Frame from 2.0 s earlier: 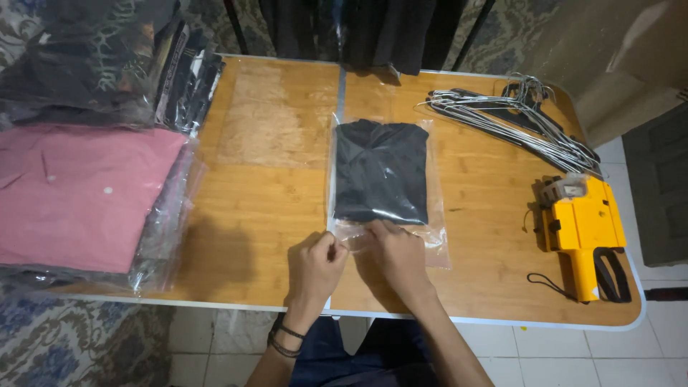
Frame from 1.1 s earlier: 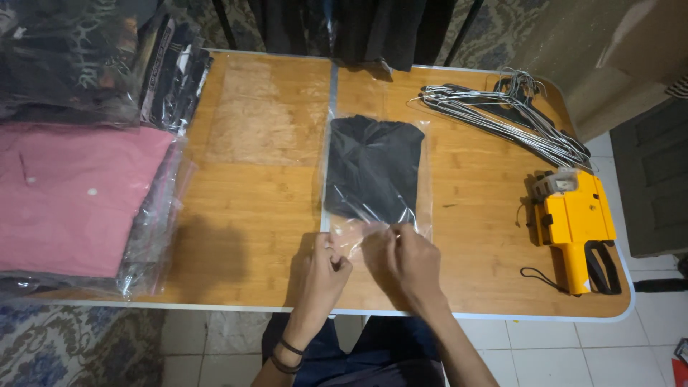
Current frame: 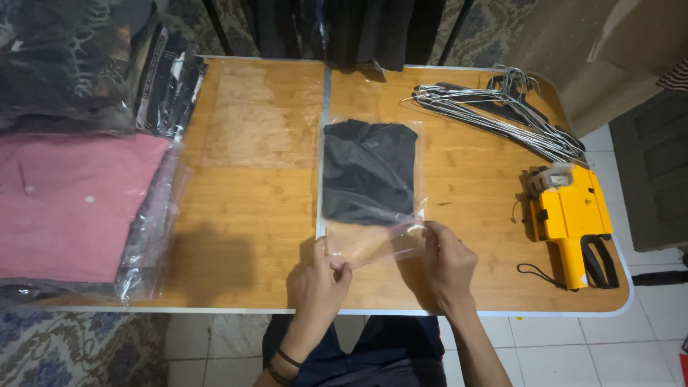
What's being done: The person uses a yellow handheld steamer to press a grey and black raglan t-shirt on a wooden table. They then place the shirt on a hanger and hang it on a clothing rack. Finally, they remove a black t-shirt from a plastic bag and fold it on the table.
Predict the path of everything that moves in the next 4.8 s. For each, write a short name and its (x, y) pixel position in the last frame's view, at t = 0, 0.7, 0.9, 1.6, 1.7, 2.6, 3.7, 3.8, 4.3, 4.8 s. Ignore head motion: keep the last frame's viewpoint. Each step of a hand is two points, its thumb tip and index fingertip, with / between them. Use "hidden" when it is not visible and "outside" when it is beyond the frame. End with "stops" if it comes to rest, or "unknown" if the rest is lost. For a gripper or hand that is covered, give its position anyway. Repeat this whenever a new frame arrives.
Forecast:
clear plastic zip bag with pink seal: (372, 191) (372, 195) (371, 194) (375, 199) (375, 199) (382, 202) (305, 210) (296, 211) (290, 221) (288, 227)
black sleeveless shirt: (369, 174) (368, 179) (367, 178) (369, 182) (369, 184) (376, 181) (376, 231) (387, 230) (404, 231) (436, 229)
left hand: (348, 264)/(326, 238) (359, 278)/(338, 247) (370, 275)/(330, 239) (350, 272)/(346, 260) (349, 284)/(345, 270) (346, 121)/(345, 123) (221, 170)/(224, 172) (212, 179)/(214, 181) (205, 202)/(197, 198) (216, 231)/(204, 217)
right hand: (428, 231)/(430, 226) (451, 213)/(449, 206) (448, 222)/(442, 213) (382, 275)/(372, 253) (375, 270)/(370, 240) (377, 243)/(376, 215) (438, 263)/(427, 247) (454, 263)/(438, 246) (429, 245)/(429, 219) (432, 236)/(447, 202)

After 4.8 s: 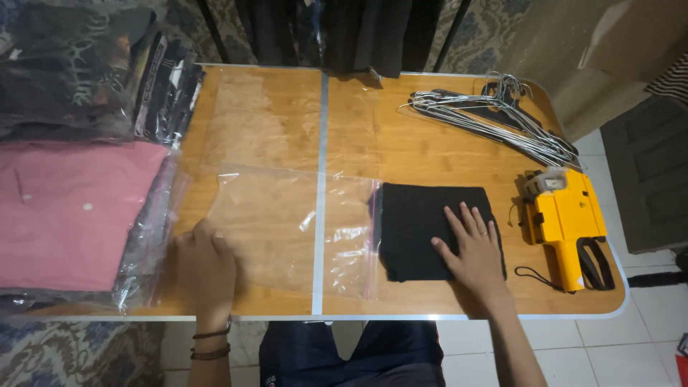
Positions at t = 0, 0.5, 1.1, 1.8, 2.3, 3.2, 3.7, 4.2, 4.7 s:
clear plastic zip bag with pink seal: (292, 231) (293, 234) (288, 228) (307, 232) (299, 224) (292, 230) (292, 230) (293, 235) (292, 240)
black sleeveless shirt: (439, 233) (443, 229) (456, 226) (463, 226) stops
left hand: (221, 235)/(209, 221) (234, 243)/(219, 224) (261, 258)/(243, 236) (258, 269)/(240, 240) (266, 266)/(236, 238) (241, 217)/(229, 195) (251, 212)/(231, 187) (307, 200)/(318, 177) (345, 185)/(354, 169)
right hand: (434, 240)/(448, 207) (430, 232)/(465, 206) (444, 238)/(463, 208) (306, 285)/(304, 245) (336, 254)/(345, 219) (322, 236)/(321, 199) (331, 211)/(345, 182) (344, 221)/(359, 189) (339, 219)/(359, 184)

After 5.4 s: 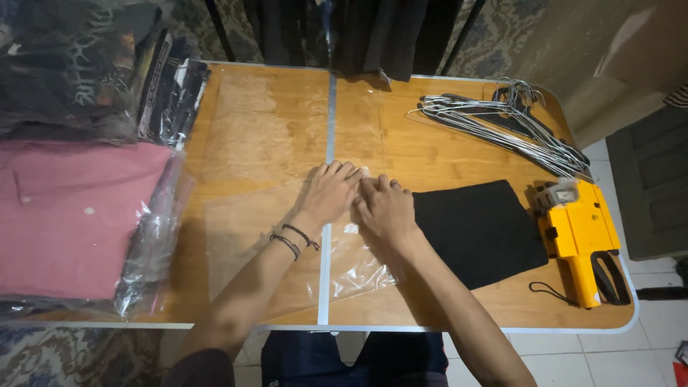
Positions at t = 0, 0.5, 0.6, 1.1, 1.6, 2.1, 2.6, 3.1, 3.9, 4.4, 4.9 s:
left hand: (354, 190)/(361, 172) (354, 190)/(360, 171) (355, 190)/(360, 171) (354, 189)/(360, 169) (353, 189)/(359, 171) (354, 188)/(361, 172) (353, 191)/(361, 173) (352, 187)/(362, 174) (378, 199)/(363, 170) stops
right hand: (358, 198)/(367, 177) (358, 209)/(370, 188) (357, 217)/(371, 192) (360, 260)/(375, 226) (367, 296)/(389, 257) (372, 317)/(392, 271) (375, 321)/(397, 277) (373, 320)/(395, 277) (379, 272)/(389, 252) (381, 293)/(397, 265) (385, 308)/(402, 276)

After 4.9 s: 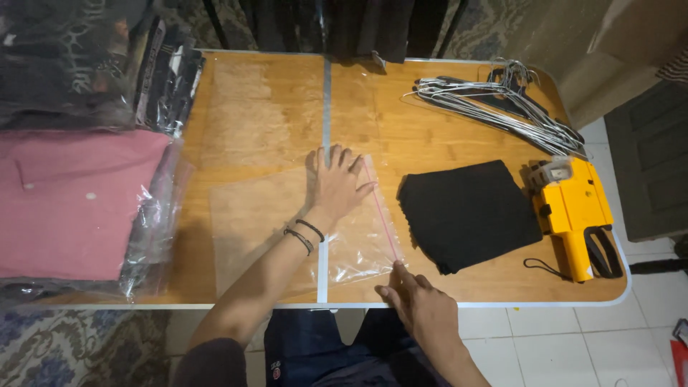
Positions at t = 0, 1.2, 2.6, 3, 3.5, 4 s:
clear plastic zip bag with pink seal: (303, 226) (318, 213) (295, 122) (285, 114) (283, 114) (280, 107)
left hand: (375, 185)/(359, 155) (260, 193)/(252, 175) (216, 118)/(204, 108) (211, 108)/(191, 95) (235, 138)/(221, 123) (235, 139)/(224, 127)
right hand: (384, 289)/(399, 259) (392, 205)/(386, 205) (371, 127)/(372, 128) (358, 115)/(359, 113) (334, 139)/(335, 132) (326, 148)/(327, 131)

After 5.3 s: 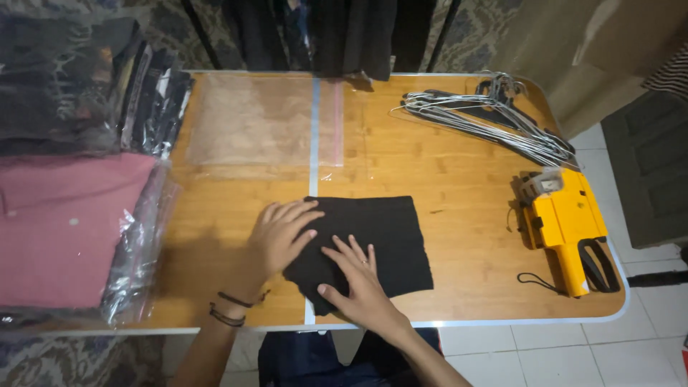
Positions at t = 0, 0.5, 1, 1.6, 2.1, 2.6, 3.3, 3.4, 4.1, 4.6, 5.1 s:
black sleeveless shirt: (360, 249) (349, 253) (351, 250) (353, 241) (416, 237) (421, 234) (421, 239) (404, 242) (349, 239) (346, 239) (351, 241)
left hand: (314, 234)/(320, 213) (286, 212)/(304, 200) (297, 210)/(301, 206) (310, 176)/(317, 175) (432, 146)/(436, 140) (471, 170)/(478, 166) (351, 277)/(339, 238) (335, 273)/(325, 234) (276, 271)/(271, 242) (254, 264)/(250, 247) (230, 265)/(230, 258)
right hand: (322, 286)/(328, 248) (307, 323)/(303, 296) (315, 312)/(318, 300) (352, 280)/(351, 270) (517, 258)/(518, 251) (538, 258)/(535, 253) (519, 262)/(533, 254) (506, 265)/(521, 257) (450, 259)/(477, 238) (421, 258)/(424, 246) (383, 263)/(388, 251)

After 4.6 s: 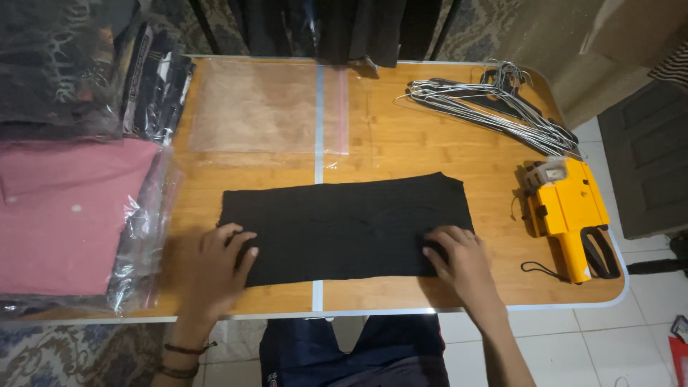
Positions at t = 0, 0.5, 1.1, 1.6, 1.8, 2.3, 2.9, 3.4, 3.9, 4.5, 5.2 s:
black sleeveless shirt: (348, 230) (354, 232) (349, 248) (349, 250) (349, 250) (351, 251) (346, 239) (341, 228) (348, 226) (346, 231) (346, 231)
left hand: (256, 253)/(251, 236) (231, 254)/(231, 247) (232, 323)/(236, 303) (241, 248)/(244, 233) (247, 234)/(250, 217) (240, 228)/(244, 213) (230, 165)/(228, 158) (237, 128)/(239, 124) (322, 146)/(325, 138) (389, 211)/(392, 206) (452, 294)/(459, 275)
right hand: (424, 251)/(427, 239) (386, 255)/(391, 243) (392, 330)/(390, 312) (378, 241)/(381, 226) (373, 231)/(375, 217) (374, 222)/(376, 213) (380, 164)/(380, 158) (372, 137)/(373, 130) (420, 159)/(424, 144) (450, 152)/(445, 140) (446, 165)/(432, 152)

